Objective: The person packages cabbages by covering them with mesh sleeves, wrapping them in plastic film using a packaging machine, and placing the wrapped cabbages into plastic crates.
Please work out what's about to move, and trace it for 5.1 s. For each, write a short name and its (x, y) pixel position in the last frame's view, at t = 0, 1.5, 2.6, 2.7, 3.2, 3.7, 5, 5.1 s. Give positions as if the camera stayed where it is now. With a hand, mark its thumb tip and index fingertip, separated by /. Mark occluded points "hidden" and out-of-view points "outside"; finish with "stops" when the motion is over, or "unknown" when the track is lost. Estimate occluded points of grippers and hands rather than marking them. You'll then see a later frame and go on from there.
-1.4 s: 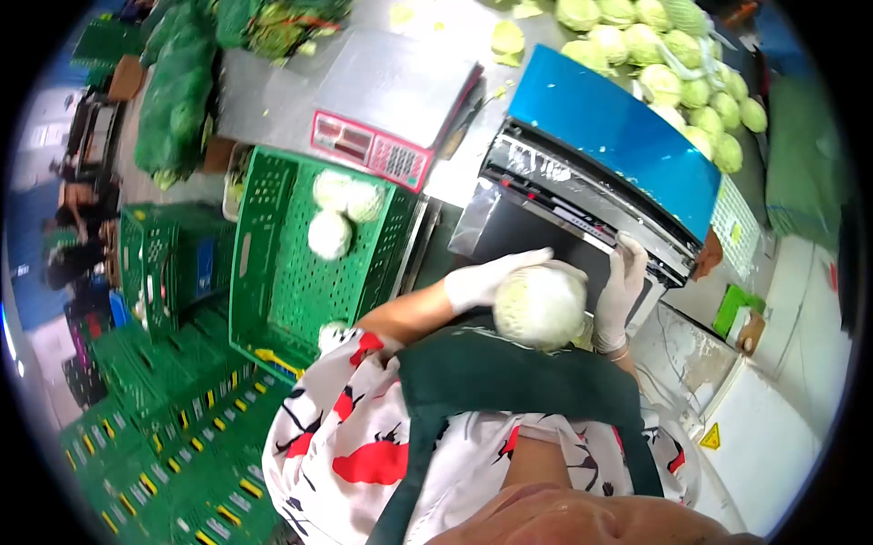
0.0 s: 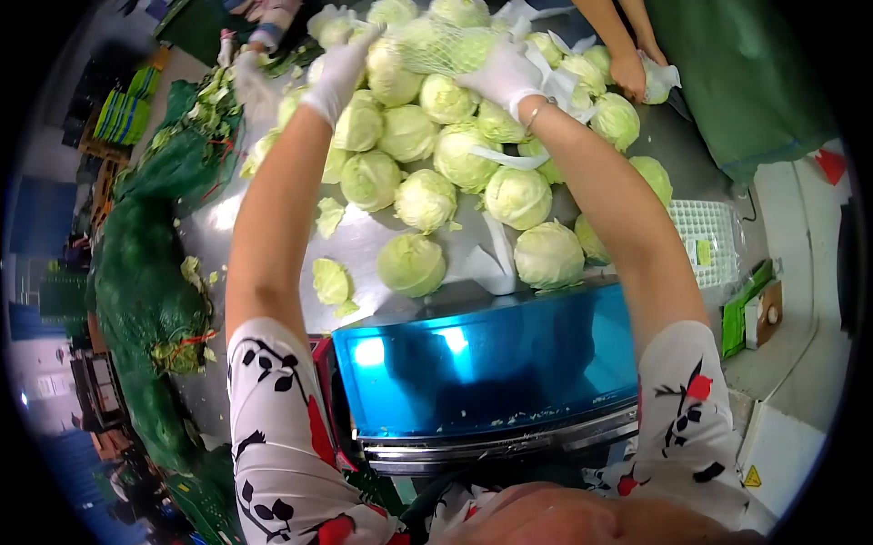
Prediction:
pair of cabbages in one mesh sleeve: (434, 49) (508, 380) (509, 387) (507, 379) (510, 511) (504, 504) outside outside
left hand: (385, 33)/(354, 34) (407, 469)/(354, 454) (468, 452)/(433, 394) (471, 441)/(431, 371) (463, 526)/(462, 486) (456, 526)/(463, 505) outside outside
right hand: (454, 80)/(505, 40) (585, 442)/(624, 421) (555, 434)/(573, 361) (544, 430)/(573, 350) (556, 526)/(547, 492) (568, 506)/(550, 493) outside/(456, 540) outside

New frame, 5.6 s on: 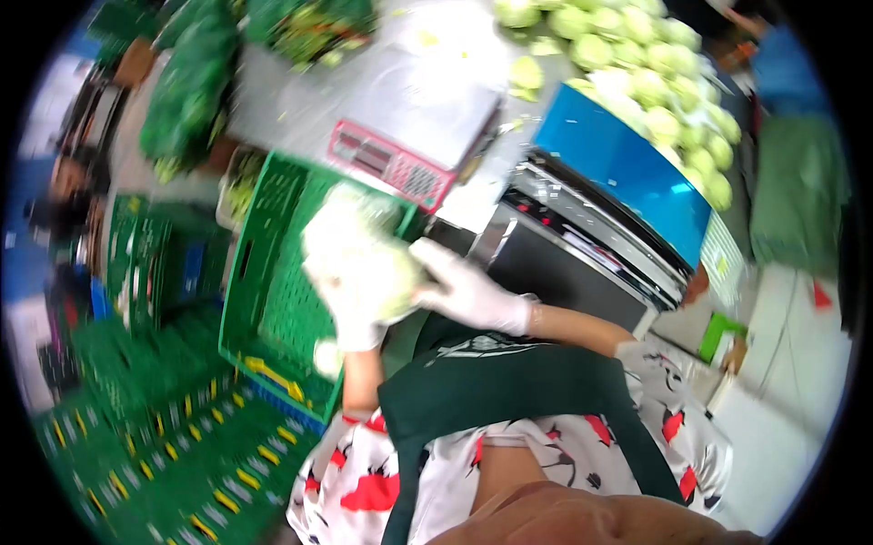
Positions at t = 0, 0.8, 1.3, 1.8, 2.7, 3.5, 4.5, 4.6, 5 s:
pair of cabbages in one mesh sleeve: (366, 266) hidden hidden (330, 291) stops
cabbage in white mesh sleeve: (628, 117) (628, 117) (629, 110) (667, 182) (685, 190) (654, 223) (570, 314) (552, 323) (598, 314)
left hand: (309, 267)/(331, 238) (391, 129)/(370, 114) (596, 90)/(594, 78) (657, 190)/(645, 138) (593, 216)/(600, 216) (656, 221)/(634, 210) (525, 271)/(533, 281) (519, 314)/(513, 321) (596, 277)/(603, 255)
right hand: (425, 290)/(425, 248) (642, 132)/(668, 113) (637, 102)/(624, 102) (676, 178)/(672, 174) (683, 302)/(682, 290) (670, 244)/(654, 232) (589, 352)/(588, 349) (562, 350)/(560, 345) (576, 312)/(568, 305)

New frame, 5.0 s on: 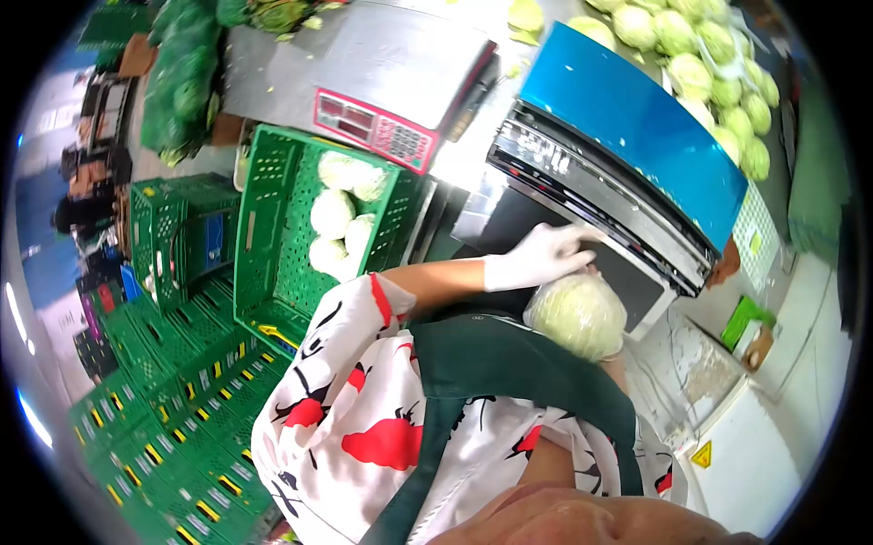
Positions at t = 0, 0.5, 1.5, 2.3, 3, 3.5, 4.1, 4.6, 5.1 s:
cabbage in white mesh sleeve: (576, 316) (432, 236) hidden hidden hidden (305, 296) stops
pale green cabbage: outside outside outside outside (407, 25) (414, 39) stops
white mesh sleeve: hidden hidden (659, 85) (659, 85) (655, 87) (659, 50) (558, 91) (542, 119) (420, 65)
left hand: (591, 259)/(603, 232) (407, 216)/(425, 207) outside outside (432, 31)/(382, 6) (425, 47)/(367, 14) (522, 80)/(531, 60) (482, 161)/(514, 175) (362, 85)/(360, 70)
right hand: (561, 301)/(551, 293) (593, 237)/(590, 217) (681, 126)/(693, 113) (656, 99)/(675, 82) (663, 72)/(665, 72) (663, 36)/(668, 34) (564, 50)/(555, 45) (571, 40)/(532, 45) (438, 10)/(452, 10)

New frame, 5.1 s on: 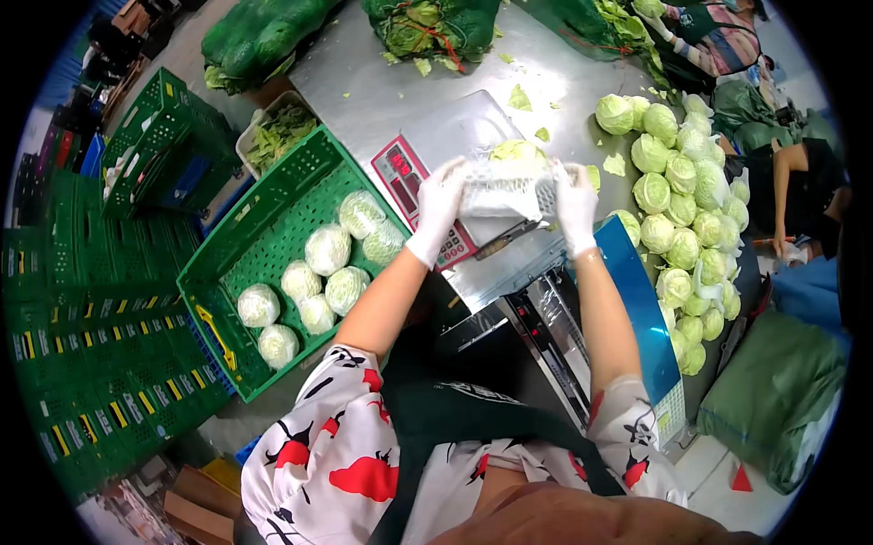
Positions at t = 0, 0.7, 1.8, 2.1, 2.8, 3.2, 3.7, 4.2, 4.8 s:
pale green cabbage: (517, 163) (545, 263) (628, 336) (628, 336) (645, 319) (557, 405) (517, 395) (469, 400) (483, 413)
white mesh sleeve: (506, 191) (548, 254) (628, 336) (628, 336) (645, 319) (557, 405) (517, 395) (469, 400) (483, 413)
left hand: (459, 178)/(463, 162) (549, 234)/(575, 240) (551, 319)/(573, 286) (558, 315)/(570, 309) (626, 349)/(665, 290) (584, 416)/(575, 388) (502, 399)/(511, 378) (467, 394)/(466, 393) (531, 380)/(544, 379)
right hand: (559, 167)/(564, 170) (611, 250)/(601, 237) (606, 406)/(623, 418) (607, 404)/(617, 405) (639, 352)/(674, 326) (602, 407)/(573, 398) (538, 441)/(543, 429) (488, 427)/(487, 423) (534, 397)/(545, 383)

